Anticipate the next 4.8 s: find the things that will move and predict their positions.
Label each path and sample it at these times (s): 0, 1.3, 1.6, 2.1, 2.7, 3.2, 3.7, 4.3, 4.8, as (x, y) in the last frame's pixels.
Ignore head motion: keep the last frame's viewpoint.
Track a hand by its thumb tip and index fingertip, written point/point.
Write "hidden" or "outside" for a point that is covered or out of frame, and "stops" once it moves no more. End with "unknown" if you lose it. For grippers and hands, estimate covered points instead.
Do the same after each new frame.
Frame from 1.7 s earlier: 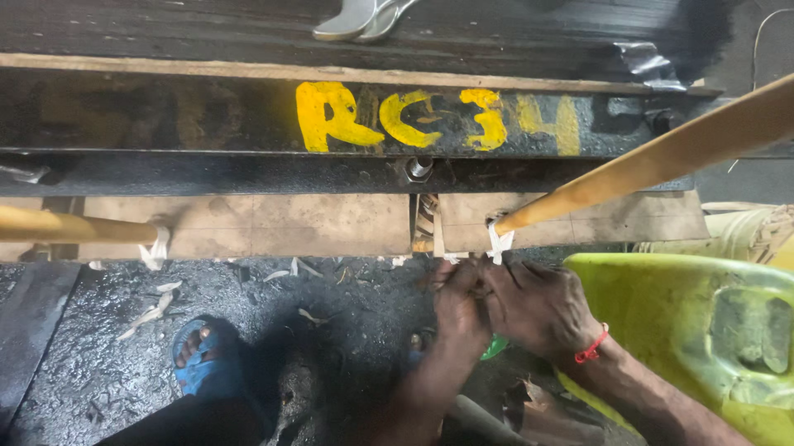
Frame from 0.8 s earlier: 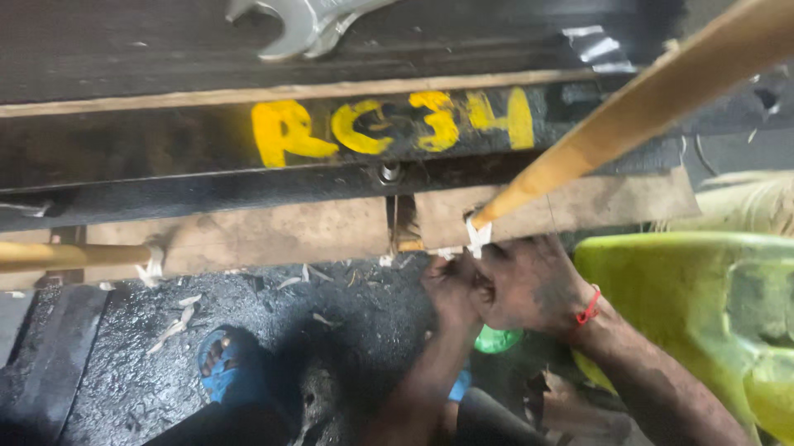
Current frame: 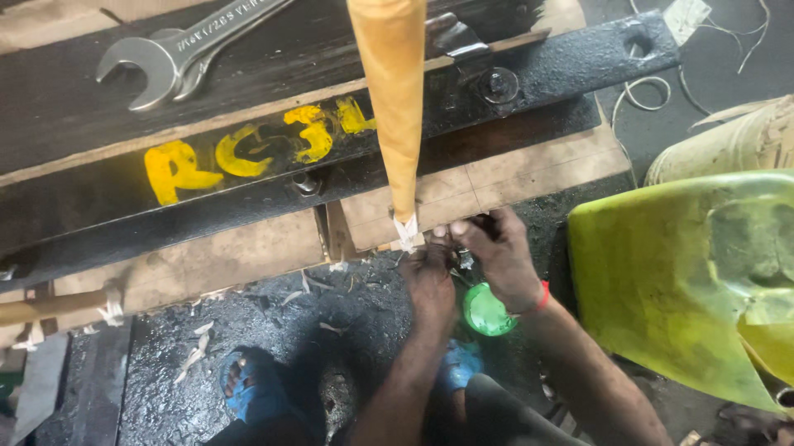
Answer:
left hand: (439, 230)/(449, 231) (445, 229)/(443, 226) (440, 228)/(437, 220) (431, 243)/(429, 214) (428, 254)/(429, 233) (427, 254)/(433, 238) (422, 250)/(435, 229) (426, 255)/(440, 239) (423, 253)/(430, 233)
right hand: (460, 223)/(460, 210) (493, 343)/(496, 328) (495, 343)/(495, 323) (495, 343)/(494, 325) (475, 246)/(456, 230) (474, 267)/(449, 243) (464, 282)/(436, 260) (458, 268)/(439, 264) (472, 245)/(454, 236)

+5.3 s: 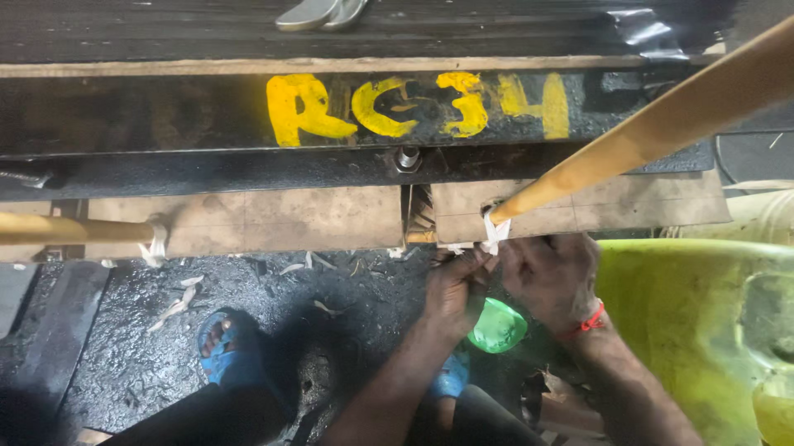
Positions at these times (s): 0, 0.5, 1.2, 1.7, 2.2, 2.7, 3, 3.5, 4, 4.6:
left hand: (479, 254)/(471, 230) (468, 248)/(463, 241) (473, 259)/(475, 241) (477, 242)/(477, 230) (464, 243)/(476, 227) (481, 229)/(477, 213) (475, 229)/(481, 225) (475, 268)/(485, 281) outside outside
right hand: (510, 244)/(509, 228) (502, 261)/(498, 249) (486, 278)/(479, 261) (516, 256)/(514, 232) (530, 235)/(528, 219) (505, 228)/(507, 216) (535, 231)/(572, 218) (621, 408)/(630, 391) outside outside

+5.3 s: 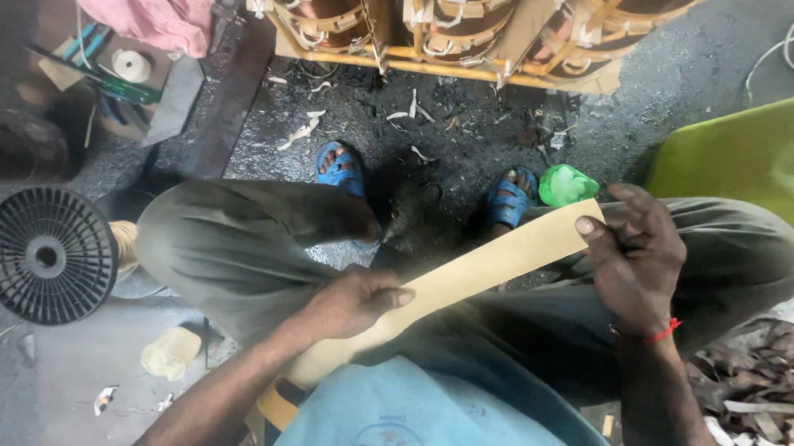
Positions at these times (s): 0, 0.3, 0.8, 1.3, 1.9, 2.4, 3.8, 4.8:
long tan paper strip: (354, 337) (344, 353) (379, 349) (379, 349) (379, 349) (379, 349) (379, 349) hidden
short tan paper strip: hidden (512, 241) (567, 281) (601, 234) (578, 242) (597, 241) outside (505, 92)
left hand: (407, 298)/(404, 297) (386, 289)/(391, 281) (525, 328)/(547, 238) (506, 197)/(511, 199) (463, 207)/(486, 206) (486, 196)/(493, 199) (761, 120)/outside (508, 136)/(525, 116)
right hand: (588, 221)/(616, 189) (614, 211)/(641, 187) (620, 276)/(641, 260) (719, 282)/(788, 252) (730, 315)/(729, 293) (701, 279)/outside outside (526, 111)/(544, 75)

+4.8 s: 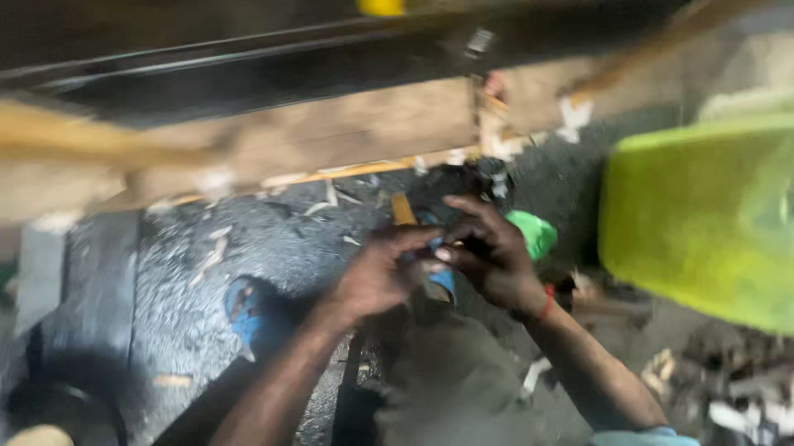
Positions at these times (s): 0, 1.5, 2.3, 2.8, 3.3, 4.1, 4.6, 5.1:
short tan paper strip: (407, 221) (382, 268) (389, 256) (385, 254) (379, 248) (406, 231) (418, 236) (408, 250)
left hand: (427, 267)/(438, 236) (381, 232)/(371, 220) (393, 237)/(402, 237) (390, 239)/(393, 226) (382, 241)/(385, 227) (376, 175)/(399, 170) (403, 194)/(397, 183) (392, 191)/(397, 184)
right hand: (440, 254)/(446, 199) (465, 233)/(476, 217) (403, 224)/(402, 217) (407, 217)/(403, 198) (412, 224)/(393, 221) (399, 193)/(406, 186) (395, 196)/(398, 173) (404, 208)/(402, 181)

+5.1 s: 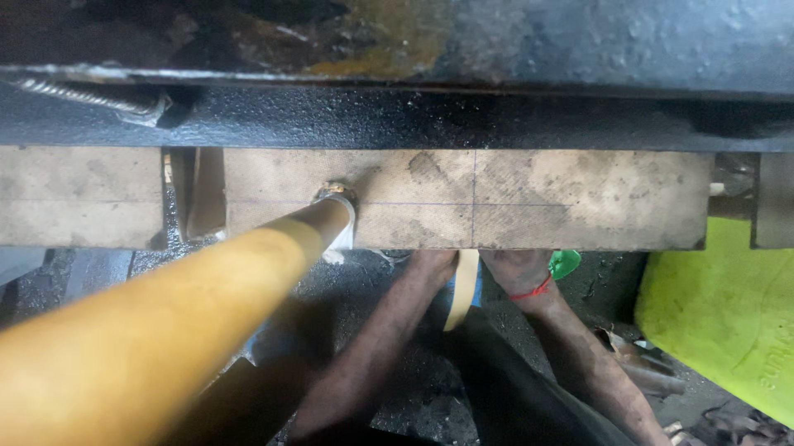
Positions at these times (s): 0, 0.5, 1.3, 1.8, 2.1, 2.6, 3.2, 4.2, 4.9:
short tan paper strip: (463, 285) (463, 277) (463, 264) (474, 258) hidden hidden hidden (492, 237) hidden
left hand: (459, 213)/(464, 206) (459, 213)/(460, 204) (452, 193)/(461, 186) (462, 192)/(467, 184) (468, 204)/(465, 203) (467, 207)/(463, 191) (457, 216)/(459, 192) (477, 201)/(465, 185) (476, 219)/(465, 193)
right hand: (476, 241)/(486, 212) (482, 243)/(480, 236) (481, 245)/(473, 240) (518, 232)/(519, 236) (504, 281)/(510, 245) (488, 252)/(492, 210) (482, 232)/(484, 217) (482, 220)/(488, 209) (478, 239)/(486, 225)

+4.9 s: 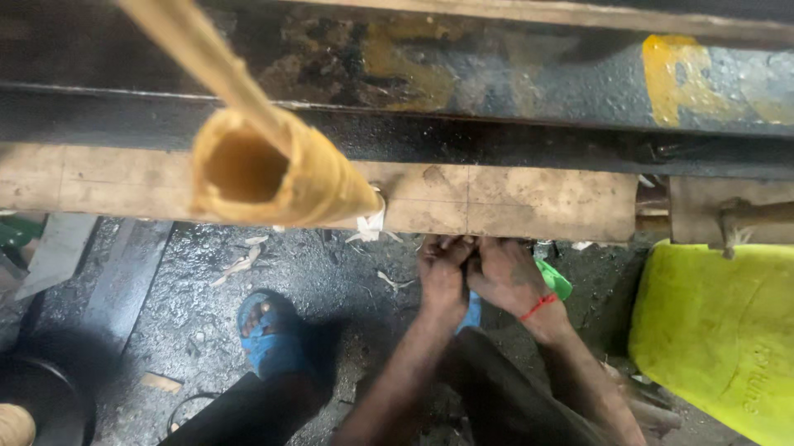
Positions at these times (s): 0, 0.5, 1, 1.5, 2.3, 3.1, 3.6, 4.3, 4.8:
short tan paper strip: hidden hidden hidden (454, 272) hidden hidden hidden hidden (441, 235)
left hand: (470, 244)/(461, 223) (451, 233)/(461, 231) (449, 238)/(448, 227) (454, 250)/(462, 258) (465, 224)/(449, 211) (457, 240)/(455, 224) (451, 244)/(453, 244) (458, 232)/(458, 218) (445, 225)/(449, 214)
right hand: (472, 264)/(479, 252) (463, 262)/(471, 253) (463, 265)/(471, 244) (475, 239)/(474, 235) (479, 247)/(483, 232) (453, 259)/(461, 256) (455, 257)/(464, 247) (463, 231)/(468, 227) (473, 246)/(467, 219)

